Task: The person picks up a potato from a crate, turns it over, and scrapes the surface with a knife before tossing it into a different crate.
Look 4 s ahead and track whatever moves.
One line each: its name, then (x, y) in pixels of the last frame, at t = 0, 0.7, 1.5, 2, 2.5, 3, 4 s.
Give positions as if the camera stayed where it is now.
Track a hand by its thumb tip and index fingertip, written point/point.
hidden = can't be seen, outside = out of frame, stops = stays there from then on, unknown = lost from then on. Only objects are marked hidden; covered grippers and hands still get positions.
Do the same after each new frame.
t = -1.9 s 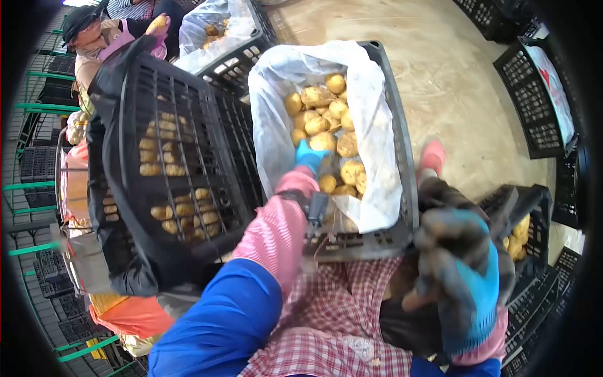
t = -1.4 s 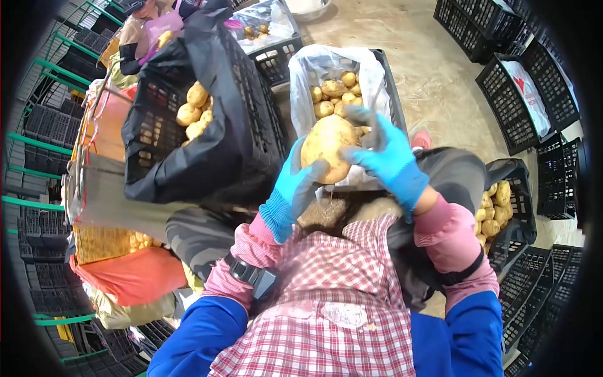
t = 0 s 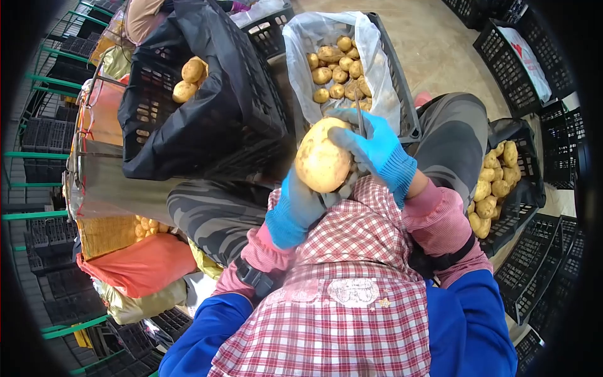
knife with wooden handle: (361, 127) (369, 144) (375, 131) (379, 123) (367, 164) (357, 177) (347, 182)
large oval potato: (324, 156) (327, 159) (315, 152) (326, 163) (313, 145) (308, 140) (318, 136)
left hand: (323, 162)/(340, 141) (297, 145)/(331, 143) (279, 145)/(317, 137) (303, 155)/(334, 151) (334, 183)/(273, 117) (300, 169)/(288, 123) (325, 175)/(277, 114)
right hand: (333, 132)/(328, 119) (342, 118)/(343, 122) (314, 159)/(327, 118) (348, 124)/(348, 122) (343, 150)/(329, 114) (345, 129)/(333, 119) (348, 121)/(327, 129)

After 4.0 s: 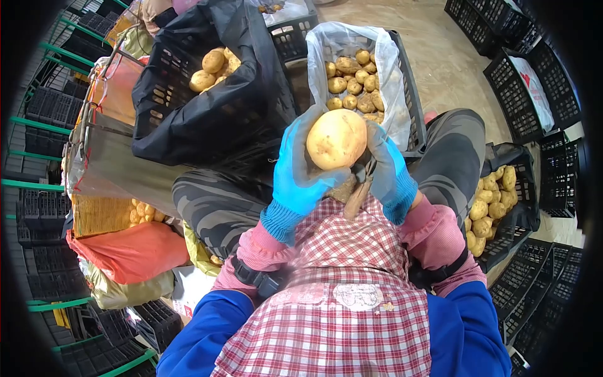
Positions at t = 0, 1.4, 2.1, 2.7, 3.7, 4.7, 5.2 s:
knife with wooden handle: (365, 184) (451, 101) (421, 107) (394, 114) (384, 166) hidden hidden
large oval potato: (336, 139) hidden (221, 65) stops
oblong yellow potato: hidden (370, 93) (344, 117) (347, 128) stops
left hand: (349, 173)/(308, 110) (370, 97)/(370, 86) (335, 124)/(327, 98) (347, 136)/(333, 111) (350, 149)/(331, 103) (346, 127)/(337, 109) (321, 117)/(341, 103)
right hand: (373, 127)/(351, 132) (444, 75)/(435, 77) (360, 118)/(355, 96) (367, 104)/(361, 107) (373, 121)/(358, 114) (363, 142)/(362, 112) (365, 143)/(364, 113)

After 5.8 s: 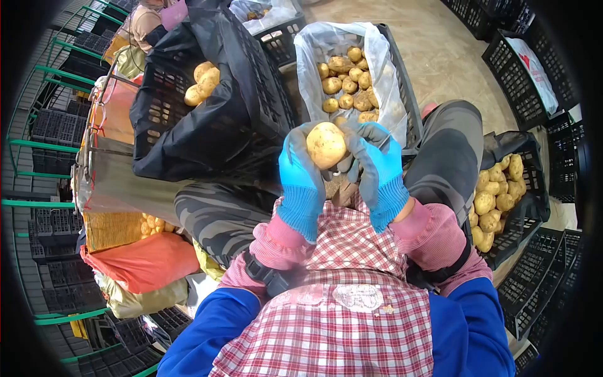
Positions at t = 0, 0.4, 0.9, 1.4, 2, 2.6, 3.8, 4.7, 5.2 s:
knife with wooden handle: hidden (356, 192) (350, 181) (356, 170) (402, 139) (394, 129) (348, 99) (349, 165) (369, 161)
oblong yellow potato: (326, 145) (325, 139) (312, 146) (304, 140) hidden hidden hidden hidden hidden
small round speckled potato: (346, 101) (346, 101) (346, 101) (346, 101) (346, 101) (353, 76) (302, 135) (310, 134) (313, 132)
left hand: (294, 131)/(319, 128) (324, 150)/(302, 119) (311, 154)/(293, 116) (323, 166)/(288, 111) (334, 72)/(336, 49) (344, 70)/(352, 71) (271, 125)/(307, 120) (307, 146)/(296, 106) (281, 121)/(322, 114)
right hand: (347, 135)/(341, 130) (348, 136)/(337, 122) (337, 153)/(324, 129) (344, 148)/(331, 120) (390, 119)/(378, 121) (389, 133)/(378, 114) (331, 119)/(333, 98) (329, 113)/(325, 117) (335, 115)/(332, 113)

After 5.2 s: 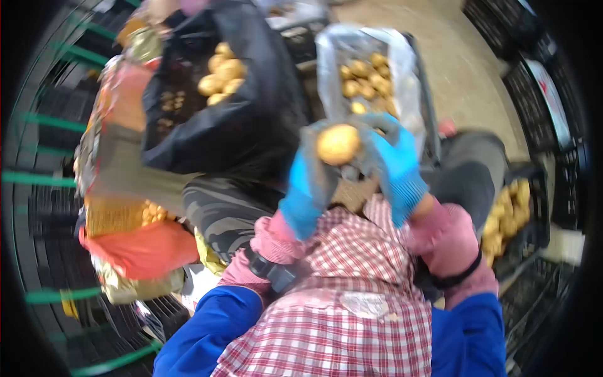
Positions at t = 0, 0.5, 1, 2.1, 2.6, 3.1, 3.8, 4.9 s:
knife with wooden handle: (389, 179) (407, 177) (458, 114) (386, 179) (373, 178) (423, 134) (471, 86) (442, 115)
small round speckled potato: (338, 144) (73, 89) hidden hidden hidden hidden hidden hidden
small round yellow potato: (358, 108) (358, 108) (358, 108) (352, 127) (343, 134) (67, 141) hidden hidden
left hand: (306, 128)/(348, 124) (74, 83)/(83, 66) (394, 110)/(391, 101) (382, 154)/(350, 106) (354, 169)/(328, 111) (71, 135)/(57, 139) (368, 123)/(362, 116) (392, 124)/(388, 122)
right hand: (361, 129)/(357, 124) (381, 137)/(378, 135) (430, 116)/(424, 112) (388, 112)/(357, 137) (356, 139)/(344, 112) (393, 137)/(386, 129) (459, 70)/(444, 93) (433, 79)/(424, 86)

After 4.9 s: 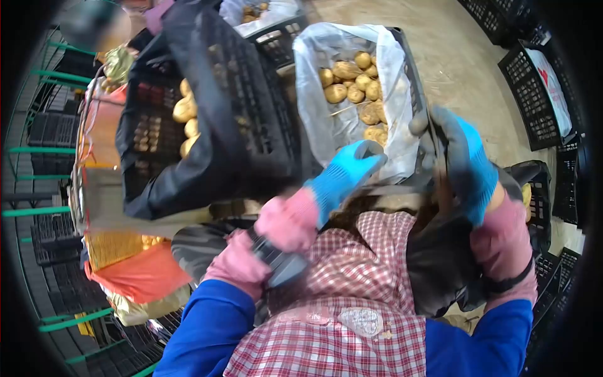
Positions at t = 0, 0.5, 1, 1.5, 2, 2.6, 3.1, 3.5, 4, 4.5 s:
knife with wooden handle: (440, 165) (456, 104) (412, 203) (373, 243) (383, 186) (391, 218) (395, 242) (477, 126) (453, 144) (384, 148)
small oval potato: (326, 76) (339, 100) (358, 141) (333, 155) (328, 155) (305, 152) hidden hidden hidden hidden
broad flat yellow potato: (335, 93) (335, 93) (335, 93) (335, 93) (335, 93) (335, 93) (335, 93) (335, 91) (356, 83) (328, 170)
left hand: (381, 157)/(377, 151) (337, 77)/(329, 68) (340, 131)/(354, 107) (314, 189)/(318, 159) (292, 172)/(327, 169) (200, 206)/(233, 183) (79, 169)/(72, 149) (351, 102)/(340, 91) (357, 70)/(357, 72) (346, 194)/(320, 141)
right hand: (434, 119)/(421, 121) (459, 92)/(444, 121) (400, 155)/(387, 141) (363, 205)/(359, 182) (351, 198)/(356, 178) (332, 233)/(327, 210) (357, 208)/(351, 189) (457, 121)/(445, 122) (448, 113)/(436, 111) (374, 162)/(381, 126)

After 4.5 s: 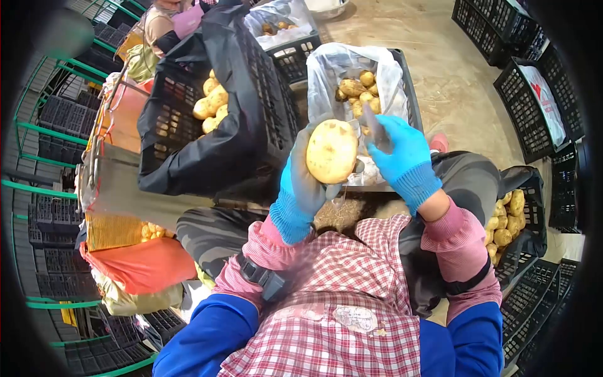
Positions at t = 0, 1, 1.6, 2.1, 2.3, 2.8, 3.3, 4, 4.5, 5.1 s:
knife with wooden handle: (377, 132) (383, 143) (376, 186) (377, 192) (377, 188) (385, 180) (394, 169) (373, 204) (502, 210) (500, 171)
broad flat yellow potato: (332, 151) (334, 157) (334, 156) (340, 157) (336, 154) (342, 152) (337, 155) (341, 149) (532, 158) hidden
left hand: (346, 159)/(327, 120) (341, 168)/(317, 131) (356, 181)/(313, 127) (357, 185)/(321, 131) (334, 162)/(318, 130) (351, 174)/(316, 124) (306, 178)/(337, 141) (347, 182)/(331, 134) (371, 115)/(371, 81) (350, 174)/(356, 168)
right hand: (369, 143)/(374, 115) (361, 145)/(360, 137) (353, 148)/(346, 134) (363, 142)/(353, 140) (363, 143)/(351, 137) (362, 169)/(359, 129) (355, 180)/(365, 134) (376, 147)/(348, 141) (517, 184)/(530, 169) (484, 148)/(475, 143)

